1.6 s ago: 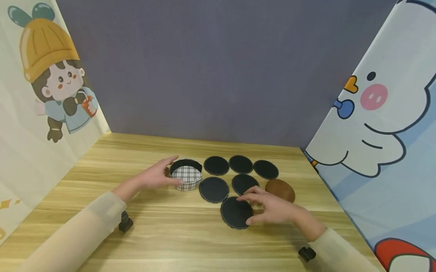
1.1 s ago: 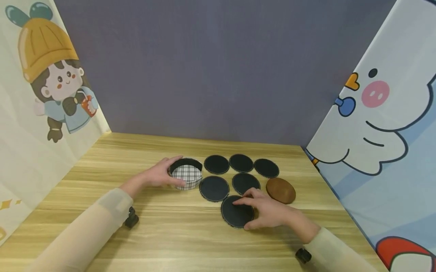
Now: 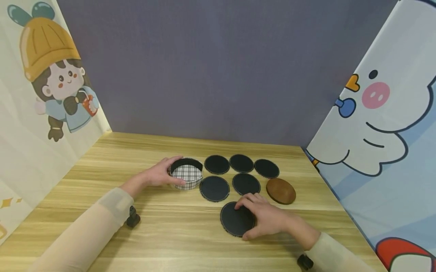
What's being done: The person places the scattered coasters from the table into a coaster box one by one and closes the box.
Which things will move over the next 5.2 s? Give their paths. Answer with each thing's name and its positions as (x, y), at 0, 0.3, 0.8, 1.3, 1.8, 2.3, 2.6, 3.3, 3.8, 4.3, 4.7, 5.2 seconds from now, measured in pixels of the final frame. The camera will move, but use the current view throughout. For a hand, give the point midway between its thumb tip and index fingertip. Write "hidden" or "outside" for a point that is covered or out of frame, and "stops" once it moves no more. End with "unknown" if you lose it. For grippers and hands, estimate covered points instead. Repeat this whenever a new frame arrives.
black round coaster: (237, 219) (238, 219) (239, 206) (234, 194) (226, 182) (214, 173) (206, 168) (193, 168) (188, 170) (187, 170) (186, 170) (185, 175)
right hand: (240, 226) (240, 225) (239, 212) (234, 200) (226, 186) (213, 175) (206, 171) (193, 170) (188, 171) (187, 172) (186, 173) (193, 172)

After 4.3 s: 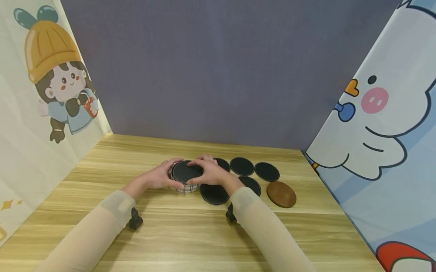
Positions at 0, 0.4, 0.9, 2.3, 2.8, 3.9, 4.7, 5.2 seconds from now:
black round coaster: (215, 194) (215, 194) (215, 194) (215, 194) (216, 192) (216, 204) stops
right hand: (188, 174) (188, 175) (194, 174) (234, 196) (223, 198) (222, 211) (217, 211) (213, 213)

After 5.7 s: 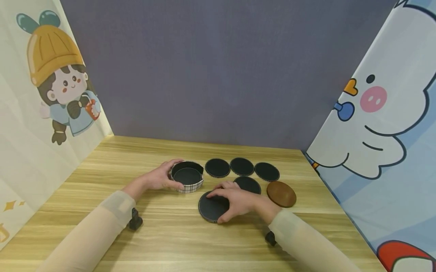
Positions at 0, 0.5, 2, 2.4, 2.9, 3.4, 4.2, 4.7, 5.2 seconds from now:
black round coaster: (215, 207) (216, 196) (190, 173) (188, 173) (187, 173) (187, 173) (187, 176) stops
right hand: (213, 211) (215, 200) (188, 173) (186, 173) (186, 174) (187, 175) (203, 174) (234, 182) (250, 189)

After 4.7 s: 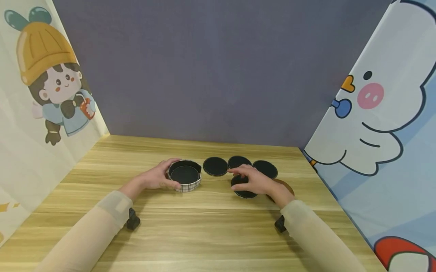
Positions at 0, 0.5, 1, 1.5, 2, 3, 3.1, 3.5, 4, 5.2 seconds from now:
black round coaster: (244, 187) (244, 186) (245, 188) (244, 193) (244, 194) (239, 198) (239, 197) (239, 197) (239, 198) (222, 179)
right hand: (232, 181) (248, 187) (249, 191) (247, 195) (245, 195) (242, 196) (241, 197) (239, 200) (239, 204) (220, 182)

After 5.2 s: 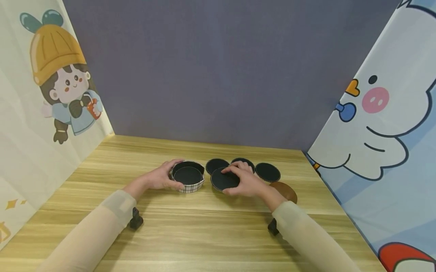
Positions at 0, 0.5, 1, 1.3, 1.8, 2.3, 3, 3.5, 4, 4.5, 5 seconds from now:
black round coaster: (225, 180) (211, 174) (201, 173) (196, 172) (191, 172) (188, 172) stops
right hand: (224, 183) (209, 178) (199, 175) (194, 175) (189, 174) (186, 175) (187, 175) (191, 173) (214, 166) (221, 176) (222, 182)

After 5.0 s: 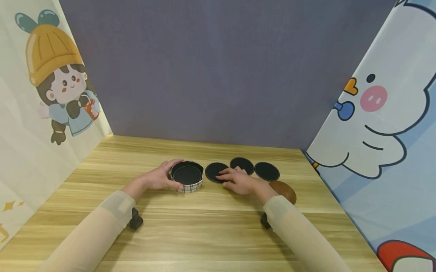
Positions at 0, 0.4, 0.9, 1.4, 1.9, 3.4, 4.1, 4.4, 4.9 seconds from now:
black round coaster: (217, 172) (218, 178) (218, 185) (219, 188) (219, 188) (219, 184) (213, 178) (207, 174) (199, 173)
right hand: (221, 182) (221, 189) (221, 197) (221, 200) (217, 189) (217, 188) (210, 180) (205, 178) (197, 176)

